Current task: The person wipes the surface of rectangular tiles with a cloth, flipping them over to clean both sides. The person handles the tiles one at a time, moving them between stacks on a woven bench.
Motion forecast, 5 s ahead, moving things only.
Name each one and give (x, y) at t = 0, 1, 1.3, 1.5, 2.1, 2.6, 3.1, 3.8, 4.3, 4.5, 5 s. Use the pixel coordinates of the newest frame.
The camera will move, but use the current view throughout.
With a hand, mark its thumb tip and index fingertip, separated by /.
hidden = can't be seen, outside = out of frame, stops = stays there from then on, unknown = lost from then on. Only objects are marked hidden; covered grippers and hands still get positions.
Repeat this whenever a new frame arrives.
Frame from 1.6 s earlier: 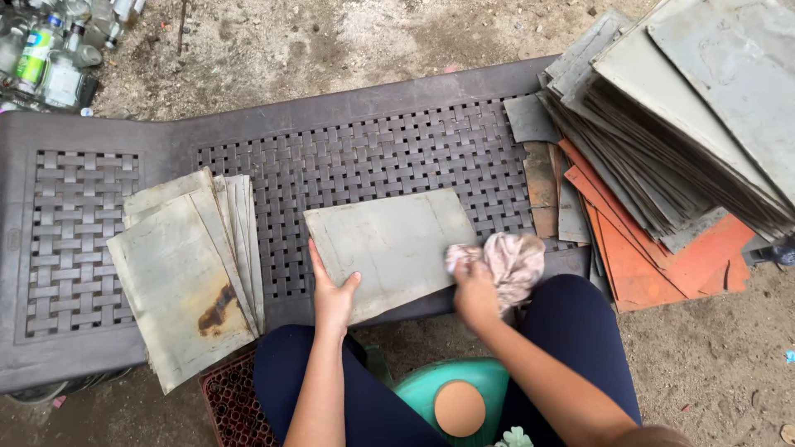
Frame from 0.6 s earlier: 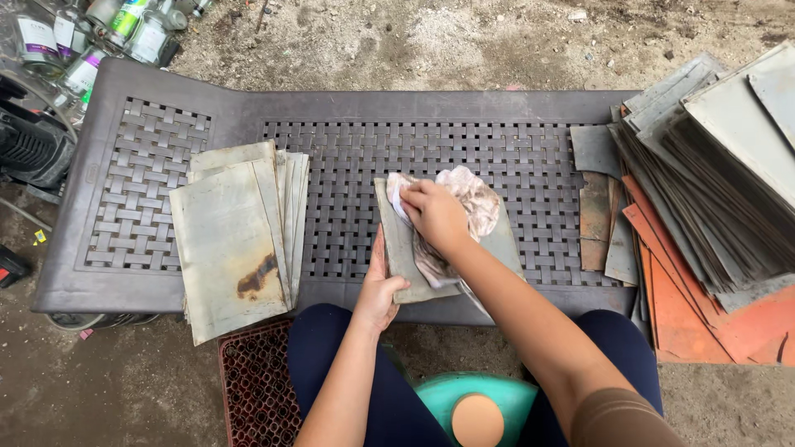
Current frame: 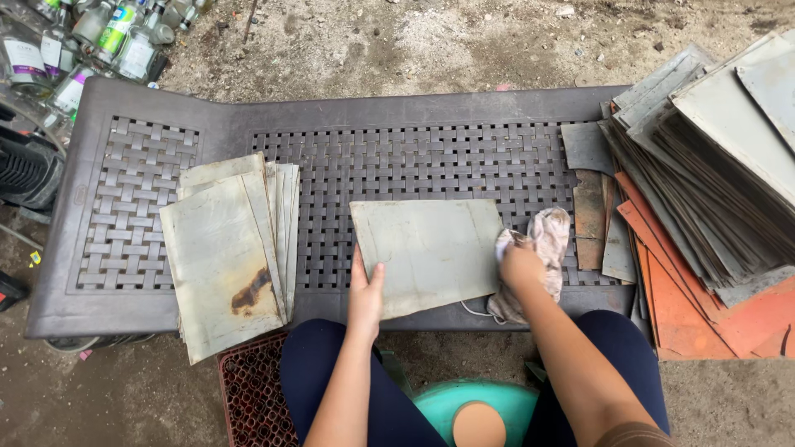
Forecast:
stained pinkish-white cloth: (534, 258) (485, 211) (470, 201) (504, 197) (506, 201) (509, 197) (497, 199) (510, 271) (495, 236) (474, 228) (501, 198)
gray tile with wavy brown stain: (429, 255) (432, 266) (429, 266) (438, 258) (443, 256) (443, 257) (440, 254) (447, 273) (456, 282) (467, 278) (450, 260)
left hand: (384, 269)/(361, 244) (386, 280)/(357, 253) (386, 282)/(357, 255) (388, 275)/(360, 247) (397, 274)/(366, 246) (396, 276)/(366, 249) (397, 272)/(365, 245) (403, 285)/(375, 253) (413, 294)/(389, 256) (417, 291)/(394, 255) (408, 285)/(384, 250)
right hand: (495, 251)/(496, 251) (464, 217)/(462, 206) (445, 225)/(444, 217) (492, 212)/(490, 207) (476, 206)/(478, 204) (480, 211)/(482, 207) (452, 213)/(455, 205) (457, 274)/(461, 266) (454, 217)/(461, 214) (430, 224)/(439, 212) (514, 175)/(522, 163)

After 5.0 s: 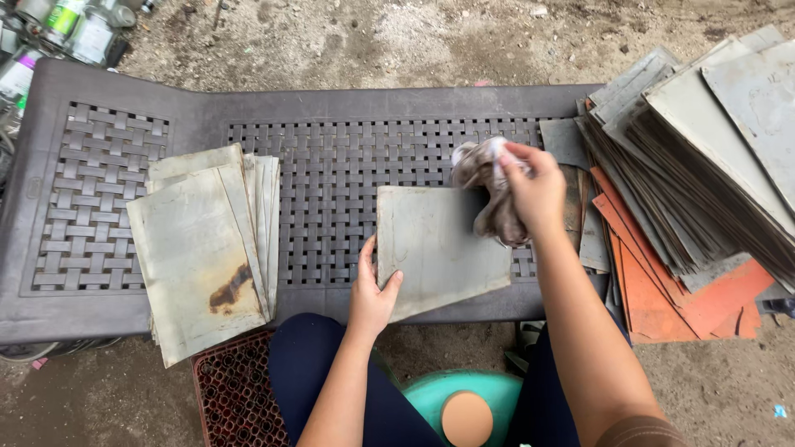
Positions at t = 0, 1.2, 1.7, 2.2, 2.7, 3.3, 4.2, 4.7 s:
stained pinkish-white cloth: (491, 186) (439, 207) (421, 227) (446, 257) (529, 265) (590, 250) (459, 266) (517, 237)
gray tile with wavy brown stain: (441, 248) (443, 259) (422, 252) (427, 253) (424, 215) (466, 244) (443, 258) (430, 247)
left hand: (399, 274)/(374, 239) (405, 279)/(377, 241) (370, 276)/(357, 237) (375, 266)/(360, 243) (391, 253)/(381, 219) (405, 286)/(410, 248) (396, 274)/(386, 256) (386, 259)/(371, 240)
right hand: (504, 164)/(511, 152) (387, 211)/(392, 198) (423, 297)/(412, 282) (409, 298)/(406, 284) (543, 236)/(545, 233) (635, 226)/(630, 218) (453, 247)/(451, 232) (484, 236)/(484, 230)

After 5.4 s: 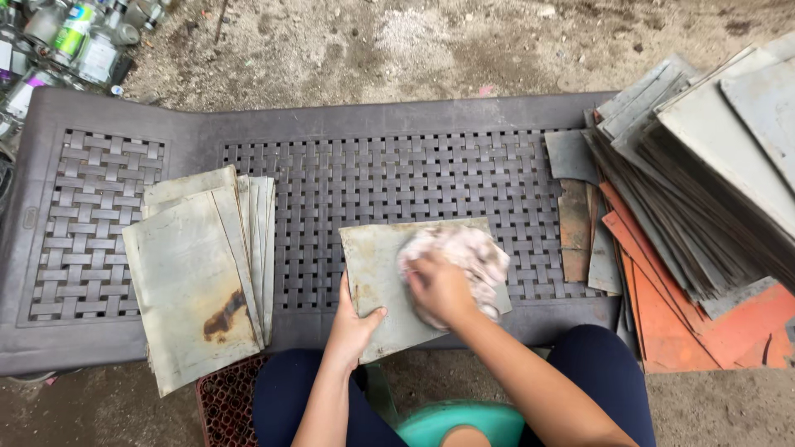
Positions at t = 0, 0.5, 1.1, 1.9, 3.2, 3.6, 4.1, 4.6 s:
stained pinkish-white cloth: (460, 263) (473, 233) (499, 217) (466, 196) (509, 210) (437, 301) (493, 291) (411, 279)
left hand: (385, 311)/(350, 268) (382, 306)/(350, 266) (382, 301)/(351, 260) (384, 299)/(351, 262) (380, 303)/(348, 270) (376, 311)/(348, 276) (354, 286)/(365, 274) (322, 286)/(374, 272)
right hand: (417, 278)/(418, 271) (428, 230)/(432, 227) (465, 216)/(467, 213) (443, 216)/(440, 211) (491, 241)/(489, 236) (400, 331)/(402, 326) (452, 316)/(450, 309) (356, 292)/(353, 287)

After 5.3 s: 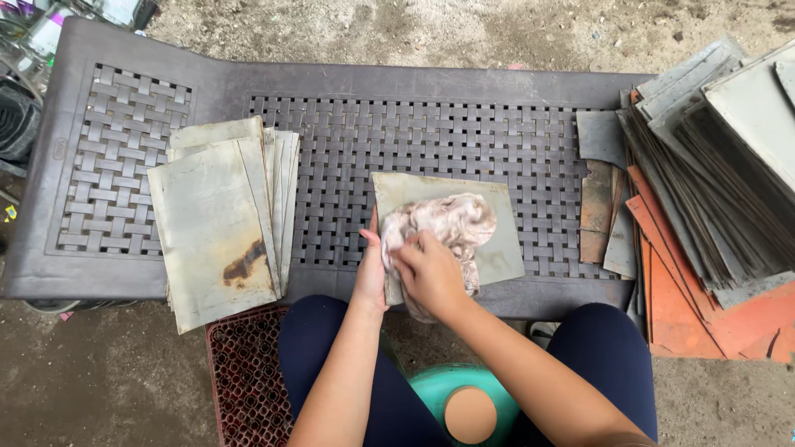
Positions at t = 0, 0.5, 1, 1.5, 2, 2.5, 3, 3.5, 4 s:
stained pinkish-white cloth: (443, 236) (498, 222) (422, 200) (418, 196) (455, 204) (441, 196) (463, 192) (503, 179) (444, 227)
left hand: (359, 229)/(384, 205) (404, 266)/(379, 209) (408, 263)/(377, 209) (407, 263)/(376, 209) (408, 265)/(379, 210) (409, 265)/(378, 210) (411, 268)/(381, 214) (414, 263)/(382, 210) (356, 233)/(394, 217)
right hand: (398, 262)/(395, 256) (465, 195)/(469, 190) (380, 183)/(379, 176) (377, 172)/(380, 167) (443, 185)/(447, 179) (425, 184)/(425, 177) (444, 185)/(446, 179) (501, 177)/(498, 173) (419, 276)/(414, 270)

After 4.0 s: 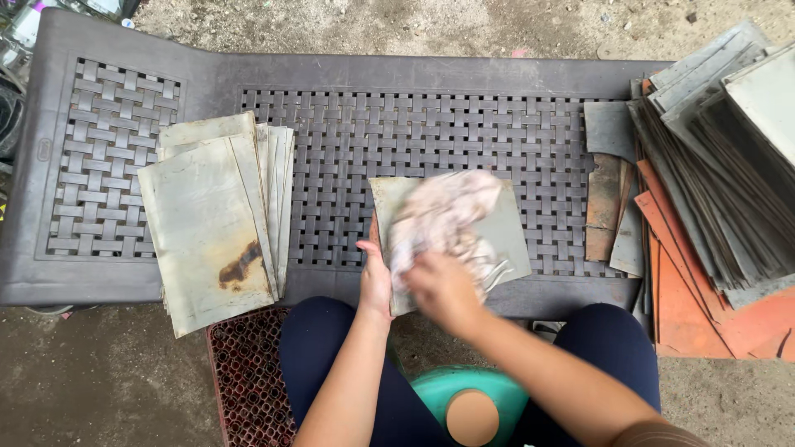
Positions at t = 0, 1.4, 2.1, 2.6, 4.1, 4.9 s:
stained pinkish-white cloth: (445, 230) (554, 217) (442, 225) (499, 190) (513, 228) (518, 203)
left hand: (353, 236)/(393, 218) (398, 238)/(395, 224) (401, 243)/(392, 223) (404, 242)/(389, 222) (402, 240)/(392, 222) (404, 249)/(391, 232)
right hand: (419, 281)/(414, 275) (541, 217)/(578, 183) (418, 236)/(430, 212) (483, 187)/(488, 169) (511, 194)/(519, 173) (505, 186)/(533, 167)

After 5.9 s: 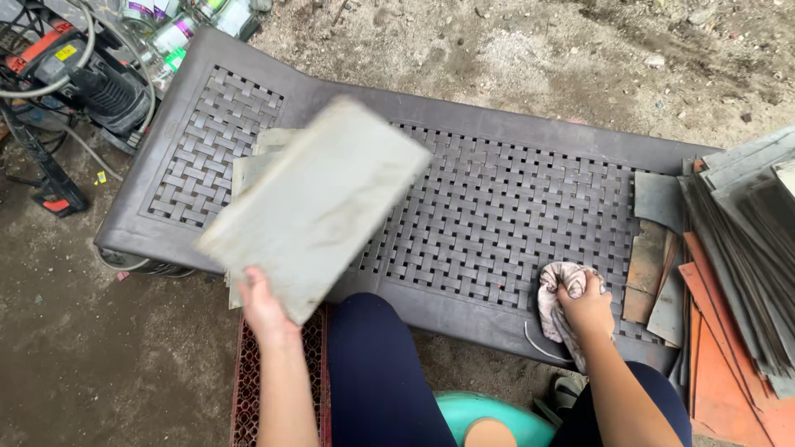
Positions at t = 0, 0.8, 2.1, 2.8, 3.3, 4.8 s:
stained pinkish-white cloth: (566, 304) (582, 325) (641, 317) (685, 269) (525, 249) (561, 302)
gray tile with wavy brown stain: (316, 206) (274, 216) (287, 211) stops
gray tile with dark smudge: outside outside outside (518, 198) (521, 264) (515, 284)
left hand: (250, 268)/(241, 264) (282, 274)/(248, 292) outside (456, 244)/(447, 215) (476, 299)/(467, 282) (467, 287)/(449, 256)
right hand: (559, 288)/(591, 271) (601, 300)/(602, 293) (670, 293)/(653, 286) (708, 241)/(713, 226) (509, 267)/(534, 238) (558, 310)/(589, 296)

